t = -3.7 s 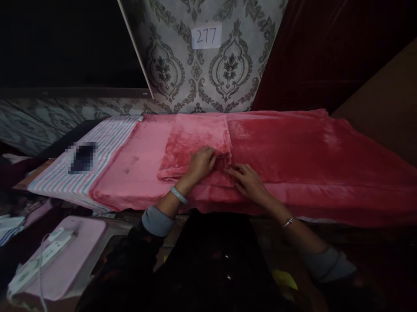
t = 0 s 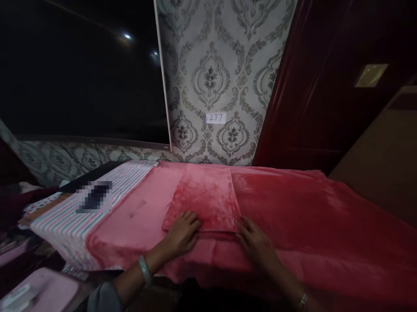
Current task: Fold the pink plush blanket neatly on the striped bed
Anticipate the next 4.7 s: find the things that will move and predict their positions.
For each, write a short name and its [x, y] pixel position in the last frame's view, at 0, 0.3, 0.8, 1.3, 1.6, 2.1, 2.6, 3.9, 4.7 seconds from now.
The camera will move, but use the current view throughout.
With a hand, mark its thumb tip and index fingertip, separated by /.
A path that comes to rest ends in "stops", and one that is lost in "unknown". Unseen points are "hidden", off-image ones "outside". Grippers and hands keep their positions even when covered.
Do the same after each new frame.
left hand: [198, 231]/[202, 227] [223, 230]/[225, 216] [223, 235]/[228, 219] [224, 233]/[228, 219] [225, 233]/[229, 220] [225, 234]/[233, 220] [224, 186]/[225, 182] [229, 170]/[228, 171] [213, 168]/[210, 165]
right hand: [241, 231]/[234, 222] [230, 216]/[225, 207] [226, 225]/[226, 211] [227, 223]/[228, 210] [229, 225]/[230, 212] [222, 205]/[225, 195] [223, 209]/[224, 197] [233, 213]/[223, 200] [216, 180]/[219, 169]

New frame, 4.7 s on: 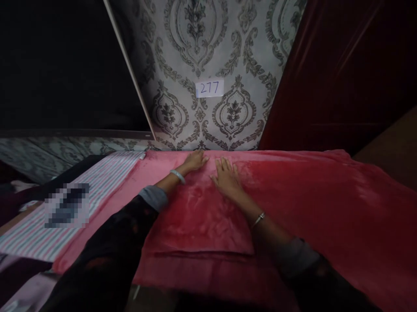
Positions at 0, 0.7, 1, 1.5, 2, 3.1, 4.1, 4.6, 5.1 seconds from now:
pink plush blanket: [253, 195] [251, 191] [252, 193] [252, 194] [254, 197] [256, 198] [256, 206] [250, 203] [253, 199]
left hand: [208, 159]/[206, 154] [203, 177]/[201, 166] [204, 178]/[202, 166] [198, 166]/[195, 158] [192, 164]/[188, 158] [189, 198]/[187, 185] [180, 214]/[177, 198] [188, 214]/[187, 197] [178, 198]/[182, 186]
right hand: [213, 176]/[216, 161] [213, 177]/[219, 169] [212, 168]/[218, 162] [216, 169]/[219, 164] [217, 169]/[219, 163] [223, 188]/[223, 178] [226, 223]/[225, 207] [192, 208]/[193, 193] [209, 193]/[211, 179]

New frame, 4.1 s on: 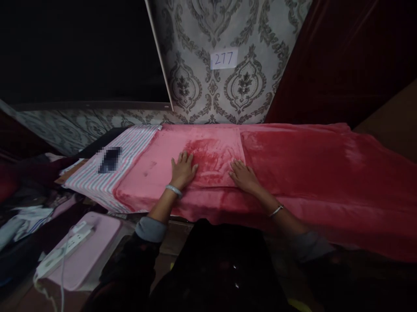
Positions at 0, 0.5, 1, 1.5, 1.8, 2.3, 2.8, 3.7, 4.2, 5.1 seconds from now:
left hand: [196, 165]/[192, 155] [202, 167]/[200, 156] [194, 154]/[196, 147] [203, 149]/[204, 142] [203, 149]/[204, 141] [201, 150]/[203, 142] [203, 147]/[203, 140] [204, 173]/[201, 161] [203, 173]/[201, 162] [204, 158]/[206, 146]
right hand: [231, 172]/[231, 163] [204, 163]/[205, 154] [219, 152]/[221, 142] [215, 148]/[219, 140] [224, 141]/[229, 134] [219, 138]/[222, 132] [230, 144]/[237, 136] [234, 175]/[239, 165] [212, 161]/[214, 150] [343, 178]/[345, 171]

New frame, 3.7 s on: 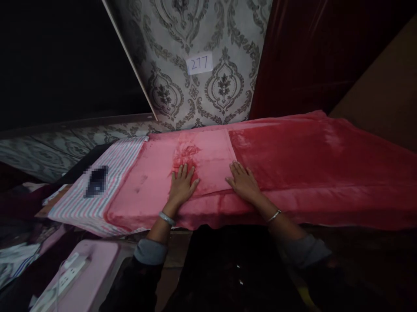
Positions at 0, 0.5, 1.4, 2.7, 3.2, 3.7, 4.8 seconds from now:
left hand: [197, 180]/[193, 168] [196, 180]/[193, 169] [195, 165]/[196, 152] [230, 160]/[232, 152] [232, 161]/[232, 153] [233, 162]/[234, 154] [252, 139]/[250, 132]
right hand: [227, 177]/[230, 166] [203, 166]/[204, 154] [326, 164]/[327, 157] unknown

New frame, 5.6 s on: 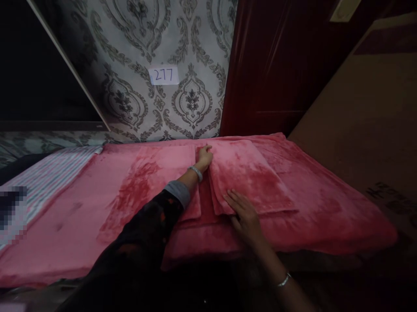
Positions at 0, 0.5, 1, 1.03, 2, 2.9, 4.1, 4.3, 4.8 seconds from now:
left hand: [212, 158]/[212, 148] [220, 153]/[218, 143] [226, 156]/[221, 145] [226, 157]/[220, 146] [226, 159]/[219, 147] [240, 170]/[235, 158] [223, 201]/[225, 204] [214, 207]/[215, 214] [236, 198]/[234, 179]
right hand: [233, 213]/[221, 197] [250, 178]/[245, 168] [236, 149]/[240, 142] [236, 150]/[239, 144] [230, 153]/[229, 147] [233, 173]/[230, 164] [258, 193]/[253, 186] [256, 196]/[252, 188] [232, 189]/[230, 177]

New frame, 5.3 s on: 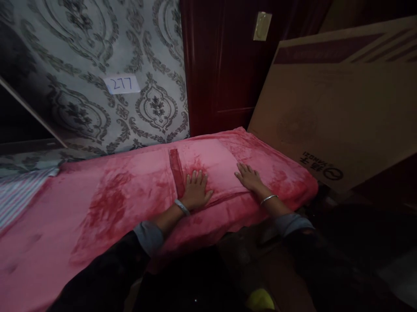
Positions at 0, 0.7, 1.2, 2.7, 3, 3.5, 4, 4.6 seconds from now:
left hand: [212, 190]/[206, 175] [208, 181]/[199, 165] [200, 172]/[197, 169] [208, 181]/[202, 165] [198, 188]/[196, 176] [189, 206]/[197, 195] [192, 203]/[195, 203] [212, 192]/[203, 177]
right hand: [236, 173]/[236, 164] [202, 170]/[198, 163] [225, 154]/[228, 149] [211, 174]/[209, 165] [230, 172]/[233, 163] [252, 175]/[248, 177] [249, 177]/[247, 178] [248, 179]/[247, 175]

